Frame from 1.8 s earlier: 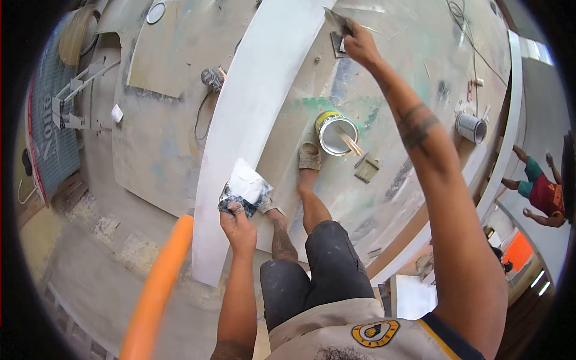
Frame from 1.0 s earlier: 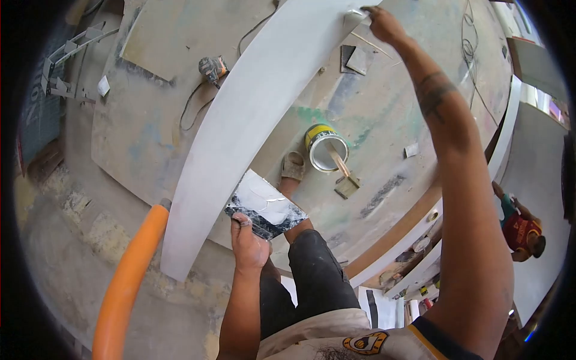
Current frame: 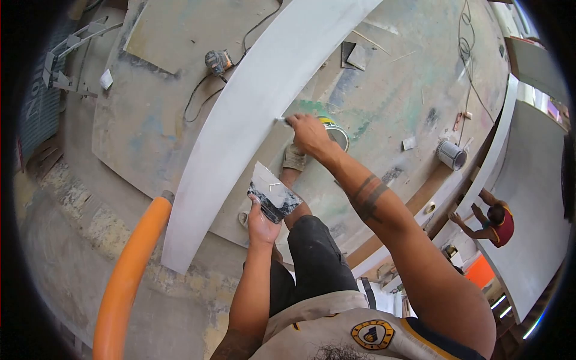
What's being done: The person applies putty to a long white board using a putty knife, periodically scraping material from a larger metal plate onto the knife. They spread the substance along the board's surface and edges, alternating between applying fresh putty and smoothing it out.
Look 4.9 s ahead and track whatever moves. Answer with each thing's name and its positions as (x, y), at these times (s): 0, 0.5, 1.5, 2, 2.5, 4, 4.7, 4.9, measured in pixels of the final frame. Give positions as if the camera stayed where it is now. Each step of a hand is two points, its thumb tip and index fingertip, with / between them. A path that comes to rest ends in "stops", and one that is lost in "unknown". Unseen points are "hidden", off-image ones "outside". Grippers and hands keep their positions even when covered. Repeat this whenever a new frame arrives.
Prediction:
small metal putty knife: (284, 121) (308, 169) (332, 34) (284, 126) (313, 265) (343, 359) (364, 57) (364, 12)
large metal putty plate: (274, 193) (279, 157) (274, 198) (266, 211) (292, 262) outside (243, 281) (245, 265)
left hand: (252, 196)/(264, 183) (276, 138)/(290, 125) (246, 189)/(262, 174) (243, 206)/(258, 191) (273, 253)/(288, 235) outside (215, 285)/(223, 259) (213, 263)/(226, 245)
right hand: (299, 128)/(289, 115) (326, 179)/(305, 174) (338, 47)/(336, 35) (295, 131)/(287, 122) (324, 278)/(304, 284) outside/(343, 355) (372, 59)/(370, 49) (372, 13)/(366, 6)

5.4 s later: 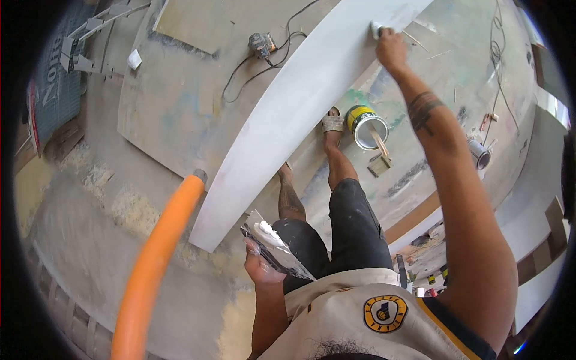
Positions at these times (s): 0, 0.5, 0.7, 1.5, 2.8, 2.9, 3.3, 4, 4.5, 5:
small metal putty knife: (378, 31) (312, 109) (297, 133) (294, 216) (403, 4) (403, 10) outside (379, 34) (335, 79) (287, 143)
large metal putty plate: (273, 246) (227, 257) (220, 257) (244, 247) (330, 181) (327, 179) (319, 181) (298, 194) (259, 215) (243, 220)
left hand: (246, 245)/(259, 229) (201, 250)/(211, 237) (197, 250)/(206, 239) (227, 239)/(243, 223) (316, 191)/(320, 187) (315, 190)/(317, 186) (303, 192)/(307, 183) (281, 203)/(286, 194) (245, 226)/(248, 218) (231, 231)/(232, 222)
right hand: (384, 42)/(383, 33) (316, 119)/(317, 105) (304, 142)/(303, 128) (303, 232)/(294, 220) (406, 14)/(405, 7) (403, 23)/(402, 15) (418, 5)/outside (383, 45)/(383, 42) (339, 90)/(340, 85) (291, 154)/(290, 146)

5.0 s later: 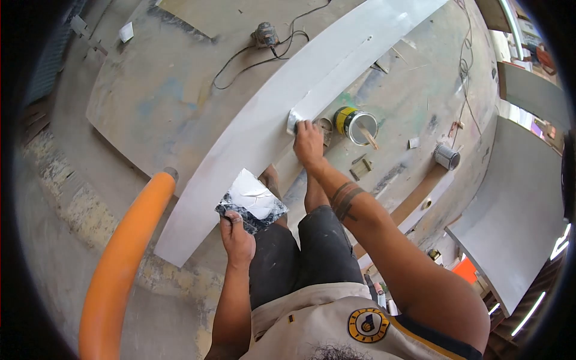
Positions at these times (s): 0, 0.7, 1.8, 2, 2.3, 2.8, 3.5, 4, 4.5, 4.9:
small metal putty knife: (296, 122) (340, 214) (396, 22) (381, 33) (356, 52) (310, 97) (268, 177) (325, 303) (352, 211) (390, 151)
large metal putty plate: (251, 201) (318, 166) (370, 134) (367, 136) (342, 162) (270, 220) (232, 243) (287, 251) (300, 273) (315, 274)
left hand: (234, 216)/(236, 205) (302, 152)/(320, 144) (349, 115)/(354, 107) (344, 115)/(352, 106) (321, 140)/(329, 131) (241, 207)/(257, 191) (208, 236)/(222, 220) (271, 240)/(288, 228) (279, 271)/(286, 249) (291, 271)/(305, 251)
right hand: (300, 134)/(299, 126) (351, 220)/(341, 221) (397, 32)/(398, 23) (385, 44)/(384, 33) (362, 62)/(360, 49) (317, 110)/(314, 93) (274, 186)/(270, 173) (332, 304)/(321, 314) (363, 216)/(353, 202) (396, 160)/(394, 143)

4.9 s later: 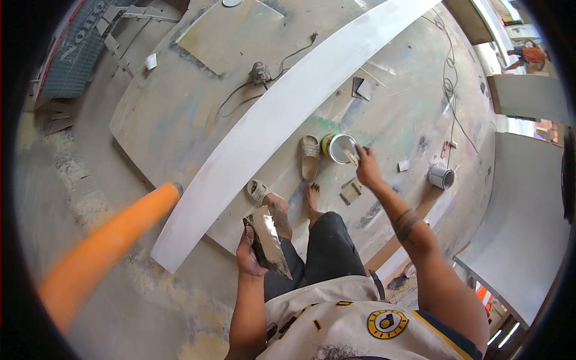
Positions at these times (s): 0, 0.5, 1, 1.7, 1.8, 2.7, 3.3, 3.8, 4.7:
small metal putty knife: (355, 153) (372, 72) (368, 43) (291, 116) (285, 123) (227, 223) (323, 259) (487, 236) (522, 215)
large metal putty plate: (267, 240) (270, 232) (293, 220) (245, 256) (240, 262) (210, 264) (234, 318) (419, 266) (528, 180)
left hand: (244, 230)/(260, 217) (244, 219)/(257, 210) (266, 212)/(280, 204) (221, 246)/(232, 237) (217, 251)/(227, 242) (196, 262)/(204, 251) (202, 316)/(226, 288) (402, 287)/(400, 239) (532, 178)/(525, 173)
right hand: (362, 161)/(357, 145) (375, 77)/(374, 69) (369, 50)/(369, 44) (297, 126)/(296, 112) (290, 135)/(289, 120) (249, 237)/(224, 222) (323, 277)/(322, 264) (497, 247)/(496, 229) (522, 216)/(525, 201)

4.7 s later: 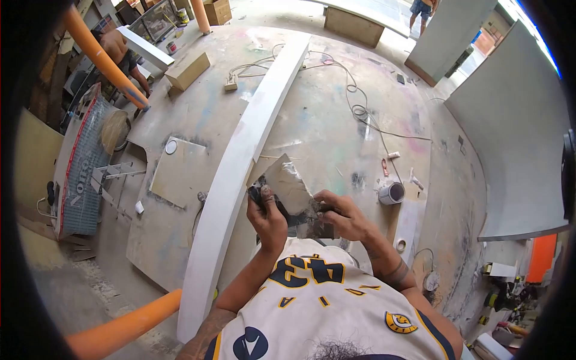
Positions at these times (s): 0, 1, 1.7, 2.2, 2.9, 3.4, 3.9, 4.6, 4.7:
small metal putty knife: (320, 216) (332, 62) (348, 40) (364, 56) (330, 87) (323, 128) (335, 138) (333, 69) (342, 70)
large metal putty plate: (284, 189) (312, 63) (337, 45) (330, 55) (325, 96) (304, 129) (299, 116) (328, 76) (328, 74)
left hand: (266, 190)/(270, 189) (309, 63)/(311, 62) (330, 40)/(337, 42) (322, 51)/(323, 52) (319, 92)/(318, 95) (295, 125)/(297, 129) (290, 112)/(292, 116) (321, 71)/(329, 73) (323, 66)/(330, 69)
right hand: (323, 217)/(314, 202) (336, 59)/(336, 62) (354, 51)/(346, 37) (369, 62)/(366, 55) (333, 88)/(332, 86) (327, 121)/(328, 126) (336, 131)/(339, 135) (330, 62)/(327, 69) (337, 63)/(334, 70)

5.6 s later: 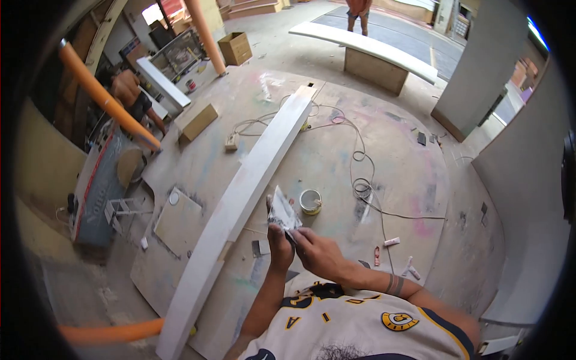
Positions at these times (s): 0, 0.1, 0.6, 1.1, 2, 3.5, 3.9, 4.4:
small metal putty knife: (285, 219) (274, 226) (241, 247) (269, 254) (324, 230) (289, 222) (283, 228) (286, 230)
large metal putty plate: (281, 211) (268, 217) (239, 242) (269, 247) (322, 224) (285, 228) (283, 223) (283, 231)
left hand: (271, 227)/(272, 199) (257, 235)/(262, 207) (228, 254)/(241, 234) (260, 256)/(276, 244) (315, 237)/(333, 226) (281, 229)/(294, 216) (273, 235)/(291, 215) (282, 240)/(292, 222)
right hand: (302, 250)/(294, 232) (291, 255)/(282, 238) (255, 276)/(249, 259) (273, 271)/(272, 254) (328, 242)/(327, 229) (297, 227)/(293, 208) (291, 248)/(287, 226) (293, 240)/(289, 222)

